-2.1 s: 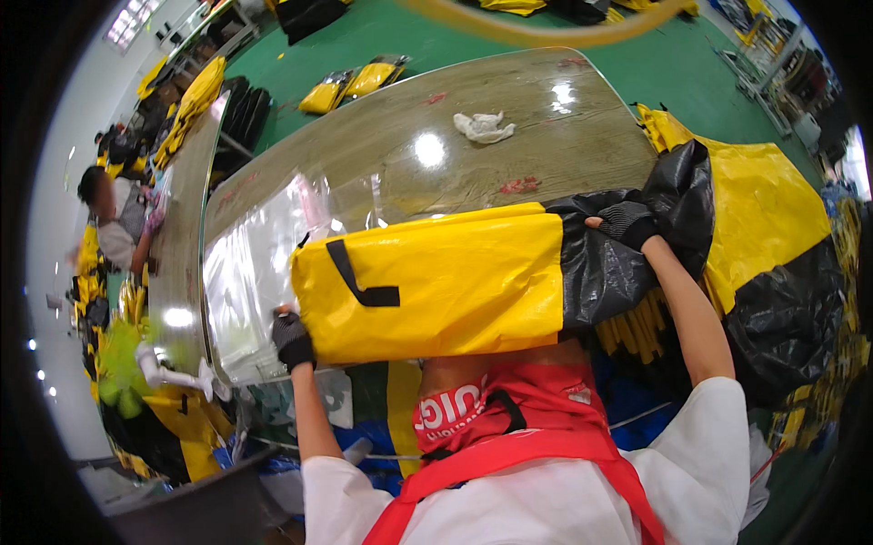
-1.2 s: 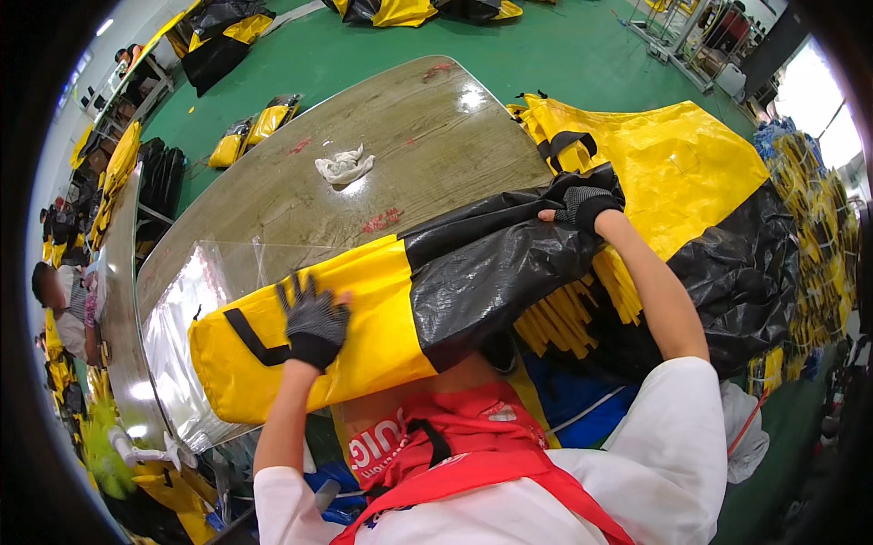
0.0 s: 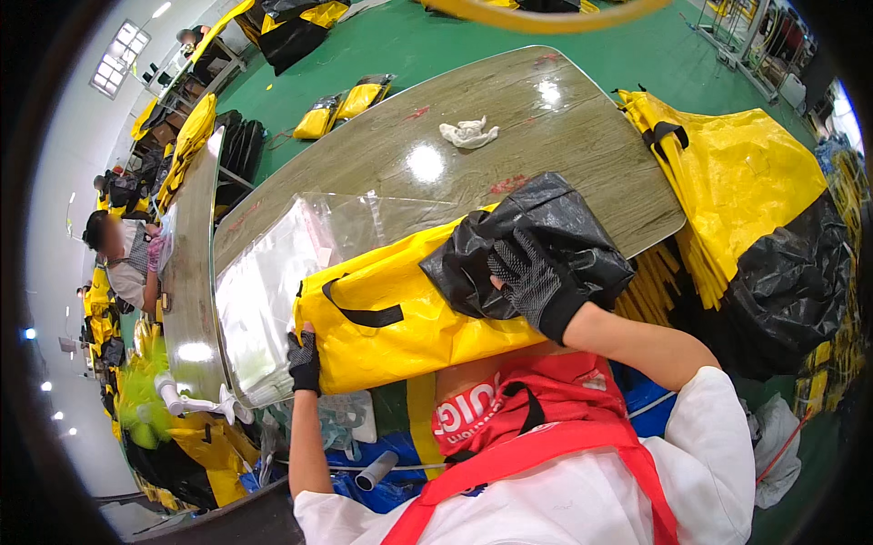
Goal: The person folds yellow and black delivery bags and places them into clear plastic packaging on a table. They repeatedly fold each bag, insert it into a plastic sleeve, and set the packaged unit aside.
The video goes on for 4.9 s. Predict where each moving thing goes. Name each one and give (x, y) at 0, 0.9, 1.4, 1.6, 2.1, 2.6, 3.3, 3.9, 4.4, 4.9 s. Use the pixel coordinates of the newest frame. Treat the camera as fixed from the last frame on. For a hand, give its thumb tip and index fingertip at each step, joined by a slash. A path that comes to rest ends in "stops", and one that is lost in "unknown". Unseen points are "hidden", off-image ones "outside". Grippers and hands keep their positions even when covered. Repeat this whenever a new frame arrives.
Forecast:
yellow and black delivery bag: (457, 293) (517, 259) (526, 264) (533, 288) (571, 216) (554, 270) (575, 264) (637, 188) (528, 288) (477, 341)
clear plastic sleeve: (368, 232) (368, 232) (368, 232) (368, 232) (368, 232) (399, 256) (408, 268) (420, 272) (401, 260) (388, 244)
left hand: (309, 325)/(291, 329) (566, 227)/(551, 180) (526, 203)/(539, 174) (532, 223)/(530, 188) (517, 212)/(504, 221) (432, 287)/(418, 267) (447, 312)/(446, 293) (579, 371)/(586, 358) (409, 286)/(409, 265) (411, 323)/(415, 292)
right hand: (505, 297)/(490, 265) (467, 346)/(458, 327) (562, 299)/(567, 248) (597, 295)/(594, 277) (617, 244)/(613, 228) (616, 277)/(602, 254) (636, 261)/(627, 238) (713, 217)/(697, 206) (590, 280)/(572, 260) (462, 230)/(470, 224)

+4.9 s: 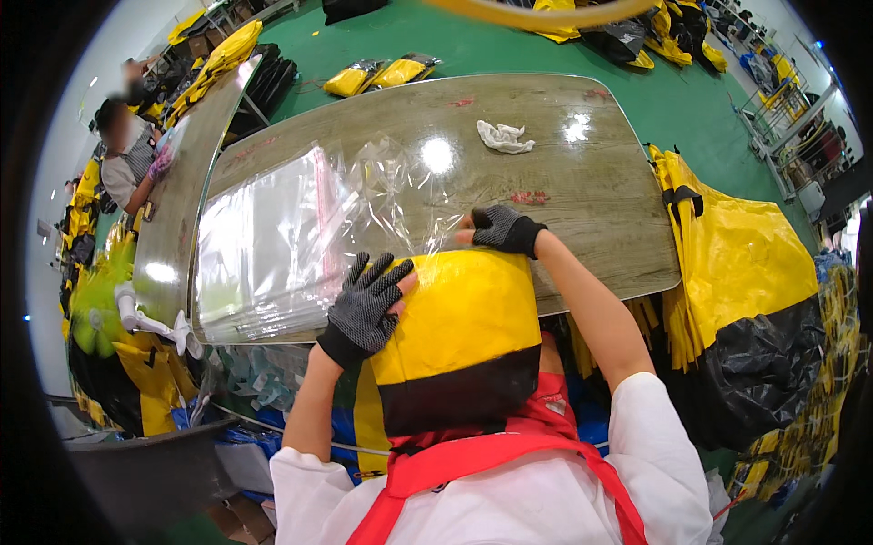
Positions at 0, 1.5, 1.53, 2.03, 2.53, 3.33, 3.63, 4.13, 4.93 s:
yellow and black delivery bag: (457, 338) (475, 353) (475, 353) (466, 352) (472, 362) (493, 359) (501, 359) (495, 323) (520, 238)
clear plastic sleeve: (396, 218) (465, 227) (467, 229) (467, 237) (471, 269) (479, 303) (491, 305) (493, 302) (498, 213)
left hand: (399, 303)/(412, 272) (407, 344)/(395, 321) (406, 337)/(396, 314) (415, 387)/(410, 361) (410, 352)/(412, 333) (440, 385)/(433, 356) (450, 368)/(448, 341) (445, 395)/(453, 372) (609, 349)/(630, 297)
right hand: (472, 226)/(479, 223) (555, 366)/(557, 353) (560, 364)/(560, 350) (523, 386)/(529, 352) (532, 360)/(530, 334) (554, 349)/(540, 330) (559, 344)/(551, 325) (573, 397)/(571, 358) (584, 302)/(590, 268)

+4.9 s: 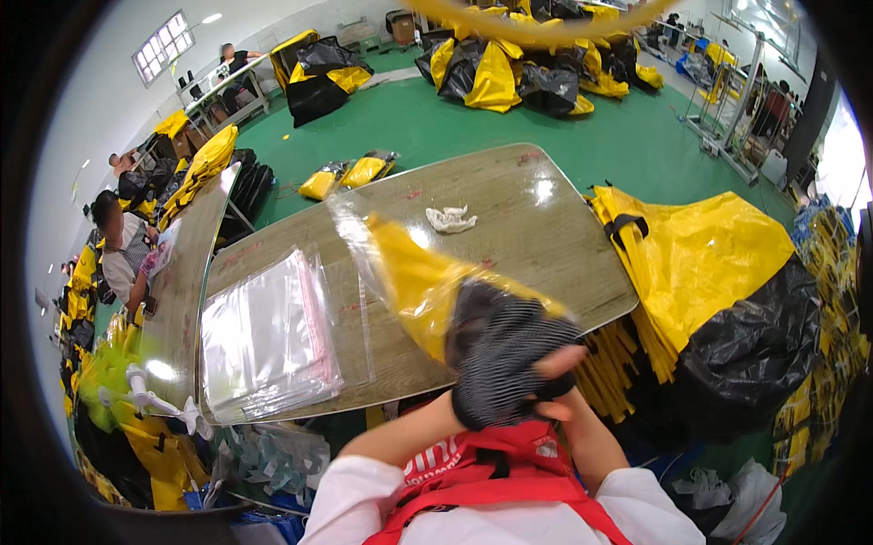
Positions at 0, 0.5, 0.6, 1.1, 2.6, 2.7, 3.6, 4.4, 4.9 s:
yellow and black delivery bag: (457, 302) (439, 266) (456, 305) (456, 295) (418, 393) (410, 387) (403, 357) (402, 308) (424, 129)
yellow and black delivery bag: (716, 286) (716, 286) (716, 286) (716, 286) (716, 286) (716, 286) (716, 286) (716, 297) (645, 300)
clear plastic sleeve: (436, 286) (416, 261) (450, 305) (451, 298) (419, 373) (413, 369) (408, 356) (400, 300) (422, 128)
left hand: (539, 373)/(540, 323) (496, 418)/(502, 380) (460, 362)/(437, 302) (355, 309)/(359, 278) (338, 289)/(357, 292) (345, 294)/(358, 300) (336, 345)/(350, 337) (321, 274)/(340, 266) (465, 266)/(473, 267)
right hand: (525, 342)/(527, 312) (522, 283)/(533, 239) (500, 325)/(510, 273) (555, 250)/(540, 254) (350, 287)/(353, 284) (348, 287)/(349, 281) (492, 297)/(475, 291) (626, 232)/(638, 230) (499, 450)/(494, 431)

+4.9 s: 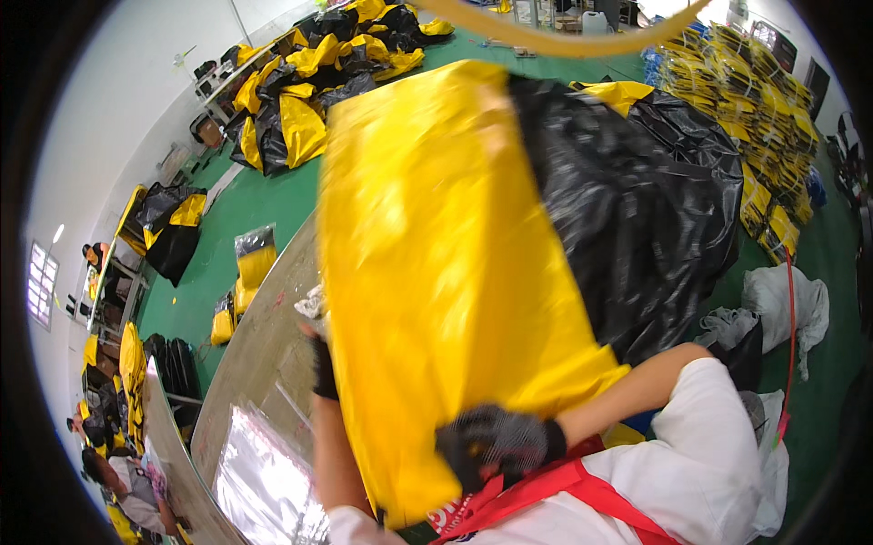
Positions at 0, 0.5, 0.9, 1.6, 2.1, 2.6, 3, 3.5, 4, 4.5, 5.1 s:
yellow and black delivery bag: (518, 259) (361, 374) (347, 403) (332, 396) (384, 399) (381, 427) (411, 427) (398, 424) (414, 420) (417, 405) (407, 395)
left hand: (351, 335)/(362, 327) (246, 427)/(242, 420) (259, 469)/(247, 471) (327, 432)/(297, 414) (348, 393)/(330, 366) (375, 473)/(354, 453) (273, 528)/(260, 520) (346, 488)/(314, 465) (434, 438)/(416, 401) (467, 418)/(453, 372) (461, 408)/(454, 374)
right hand: (480, 471)/(463, 459) (421, 297)/(415, 280) (418, 260)/(433, 247) (344, 247)/(321, 182) (464, 375)/(435, 372) (447, 465)/(403, 464) (487, 490)/(451, 476) (443, 321)/(424, 282) (476, 392)/(447, 376) (518, 393)/(501, 392) (429, 335)/(429, 319)

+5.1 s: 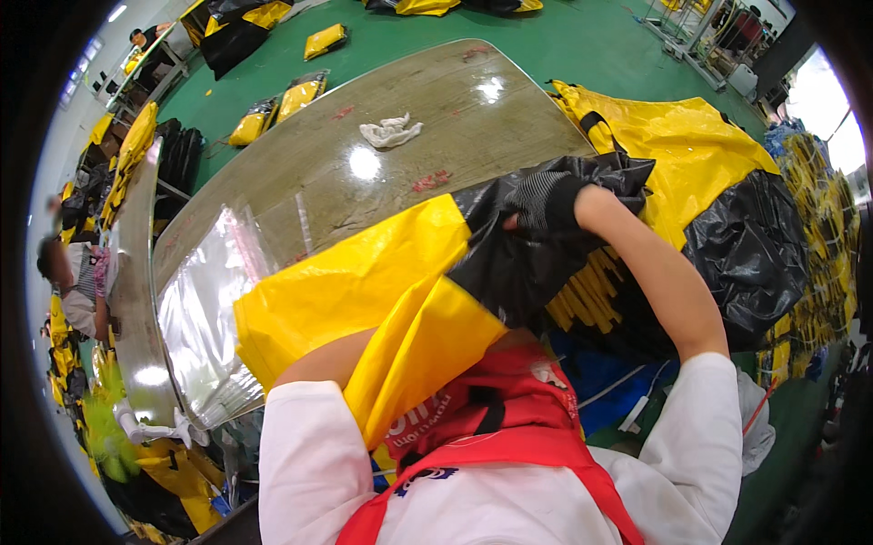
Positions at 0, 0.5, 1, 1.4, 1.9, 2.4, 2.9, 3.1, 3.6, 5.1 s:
yellow and black delivery bag: (443, 279) (410, 272) (423, 265) (444, 246) (442, 255) (377, 281) (379, 297) (375, 305) (439, 250) (484, 209)
left hand: (492, 323)/(509, 284) (264, 393)/(254, 382) (269, 304)/(243, 271) (416, 237)/(404, 203) (507, 241)/(480, 197) (432, 235)/(445, 211) (273, 379)/(267, 369) (275, 397)/(283, 380) (496, 260)/(498, 212) (391, 145)/(381, 139)
right hand: (514, 230)/(517, 215) (516, 192)/(526, 191) (513, 191)/(522, 187) (507, 190)/(514, 179) (597, 190)/(623, 174) (442, 290)/(424, 240) (385, 300)/(380, 259) (363, 317)/(354, 290) (436, 292)/(422, 284) (546, 230)/(539, 213)

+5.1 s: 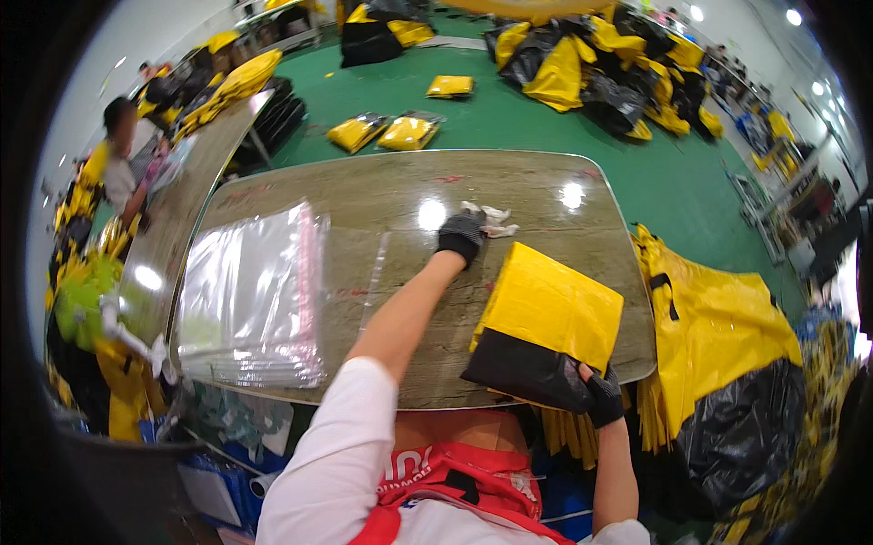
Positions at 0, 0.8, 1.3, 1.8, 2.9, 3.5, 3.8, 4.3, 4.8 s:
yellow and black delivery bag: (546, 327) (531, 393) (528, 378) (539, 383) (452, 428) (443, 424) (436, 431) (435, 440) (443, 434)
clear plastic sleeve: (252, 293) (394, 296) (394, 312) (406, 315) (465, 307) (464, 312) (459, 313) (454, 342) (458, 360)
left hand: (494, 231)/(487, 221) (416, 348)/(423, 322) (431, 356)/(440, 330) (426, 350)/(434, 328) (398, 385)/(382, 340) (382, 386)/(380, 356) (383, 417)/(383, 389) (384, 426)/(387, 403) (370, 405)/(385, 400)
right hand: (588, 369)/(589, 351) (590, 410)/(583, 386) (598, 402)/(591, 374) (604, 407)/(599, 382) (535, 394)/(539, 375) (542, 389)/(531, 386) (506, 430)/(509, 424) (486, 455)/(495, 421) (513, 423)/(503, 412)

